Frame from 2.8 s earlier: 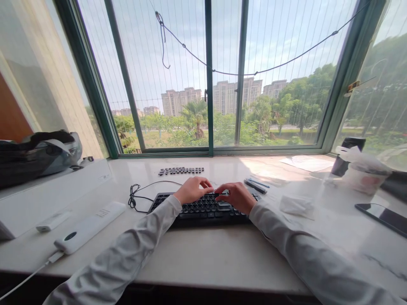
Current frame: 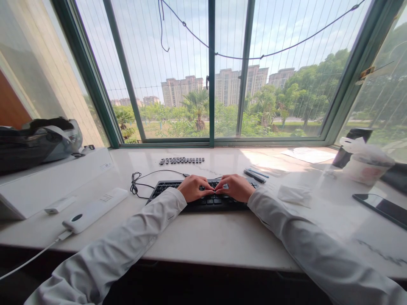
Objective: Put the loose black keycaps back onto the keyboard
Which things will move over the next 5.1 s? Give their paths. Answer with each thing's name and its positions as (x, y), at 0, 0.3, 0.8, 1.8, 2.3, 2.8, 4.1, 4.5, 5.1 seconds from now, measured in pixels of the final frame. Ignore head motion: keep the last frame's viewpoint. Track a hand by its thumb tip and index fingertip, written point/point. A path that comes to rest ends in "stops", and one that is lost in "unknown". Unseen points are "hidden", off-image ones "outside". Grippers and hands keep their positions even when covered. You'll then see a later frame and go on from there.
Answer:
left hand: (214, 192)/(214, 191) (211, 193)/(212, 194) (210, 194)/(215, 193) (213, 192)/(204, 199) (215, 191)/(204, 198) (214, 191)/(203, 198) (211, 192)/(212, 195) stops
right hand: (216, 191)/(216, 190) (218, 192)/(218, 193) (217, 191)/(216, 192) (218, 195)/(223, 197) (216, 194)/(222, 197) (216, 191)/(219, 194) (216, 191)/(216, 190) stops

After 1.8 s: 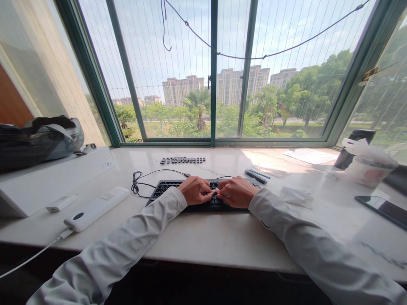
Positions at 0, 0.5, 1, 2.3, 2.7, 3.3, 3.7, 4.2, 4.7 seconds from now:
left hand: (214, 193)/(206, 199) (217, 191)/(205, 199) (215, 192)/(204, 198) (212, 192)/(213, 195) (212, 193)/(214, 195) (212, 192)/(214, 194) (213, 193)/(211, 196) (214, 193)/(205, 199) (215, 194)/(206, 199)
right hand: (219, 196)/(224, 198) (217, 194)/(223, 197) (217, 191)/(220, 194) (217, 191)/(217, 191) (218, 193)/(217, 191) (218, 193)/(217, 190) (219, 193)/(220, 194) (220, 193)/(226, 198) (218, 195)/(225, 199)

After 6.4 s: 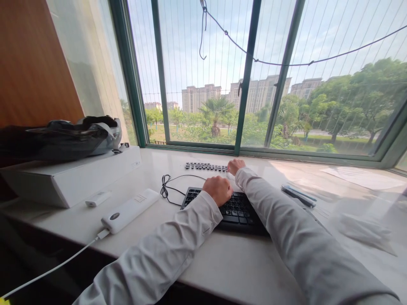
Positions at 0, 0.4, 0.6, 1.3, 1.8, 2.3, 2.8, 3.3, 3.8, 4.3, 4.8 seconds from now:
black keycap: (227, 170) (229, 170) (232, 169) (251, 201) (251, 206) (250, 207) (250, 208) (251, 211) (252, 212) hidden hidden
left hand: (231, 186)/(226, 188) (230, 186)/(225, 187) (230, 186)/(225, 187) (251, 204)/(250, 202) (250, 208)/(250, 206) (246, 209)/(250, 210) (244, 209)/(250, 209) (244, 211)/(247, 211) (250, 213)/(243, 214) (240, 194)/(241, 192) (218, 181)/(213, 183)

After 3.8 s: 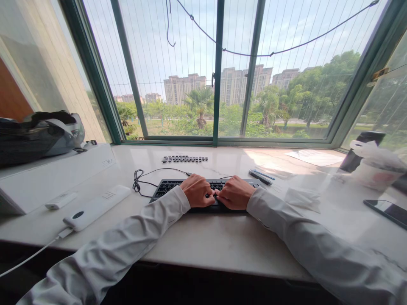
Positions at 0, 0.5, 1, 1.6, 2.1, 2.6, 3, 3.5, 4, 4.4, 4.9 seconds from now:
black keycap: hidden hidden (199, 161) (199, 161) (199, 161) (200, 161) (201, 155) (216, 178) (217, 182) stops
left hand: (214, 195)/(210, 198) (206, 180)/(209, 179) (189, 171)/(186, 173) (190, 171)/(187, 172) (191, 171)/(188, 173) (191, 170)/(188, 172) (192, 169)/(190, 171) (213, 178)/(213, 173) (216, 186)/(216, 182) (215, 186)/(216, 182) (217, 190)/(217, 181)
right hand: (218, 196)/(225, 198) (225, 181)/(226, 182) (221, 171)/(224, 173) (202, 164)/(206, 162) (203, 164)/(204, 160) (202, 164)/(203, 160) (203, 156)/(205, 155) (218, 179)/(220, 178) (220, 185)/(220, 182) stops

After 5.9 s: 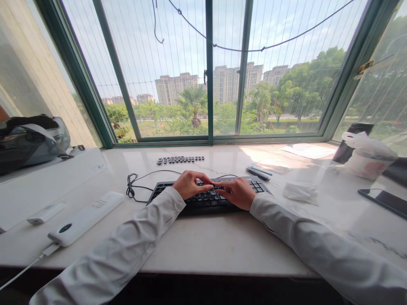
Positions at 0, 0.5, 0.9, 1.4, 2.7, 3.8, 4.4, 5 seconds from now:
black keycap: hidden hidden hidden hidden hidden (192, 160) (193, 162) (203, 183)
left hand: (213, 187)/(212, 185) (210, 191)/(210, 188) (206, 192)/(207, 188) (204, 194)/(209, 193) (194, 176)/(192, 178) (182, 174)/(180, 176) (184, 172)/(181, 174) (203, 186)/(204, 181)
right hand: (217, 190)/(213, 183) (219, 188)/(215, 185) (218, 190)/(214, 188) (217, 193)/(212, 190) (220, 182)/(220, 182) (194, 164)/(195, 159) (194, 162)/(196, 161) (206, 184)/(206, 183)

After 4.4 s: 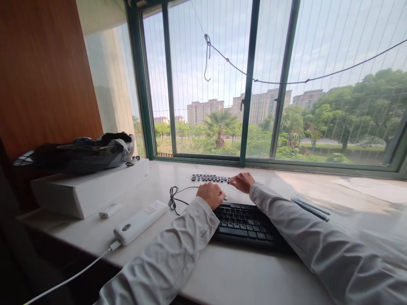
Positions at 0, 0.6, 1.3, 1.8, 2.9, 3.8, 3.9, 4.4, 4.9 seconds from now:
black keycap: (229, 183) (246, 209) (248, 218) (247, 219) stops
left hand: (223, 193)/(219, 195) (249, 212)/(248, 207) (247, 225)/(249, 214) (246, 223)/(245, 217) unknown
right hand: (231, 183)/(231, 182) (251, 211)/(249, 210) (250, 220)/(248, 218) (250, 219)/(248, 219) (251, 221)/(247, 219) (247, 221)/(247, 219) (247, 222)/(247, 219) (248, 223)/(247, 219) (253, 227)/(255, 228)

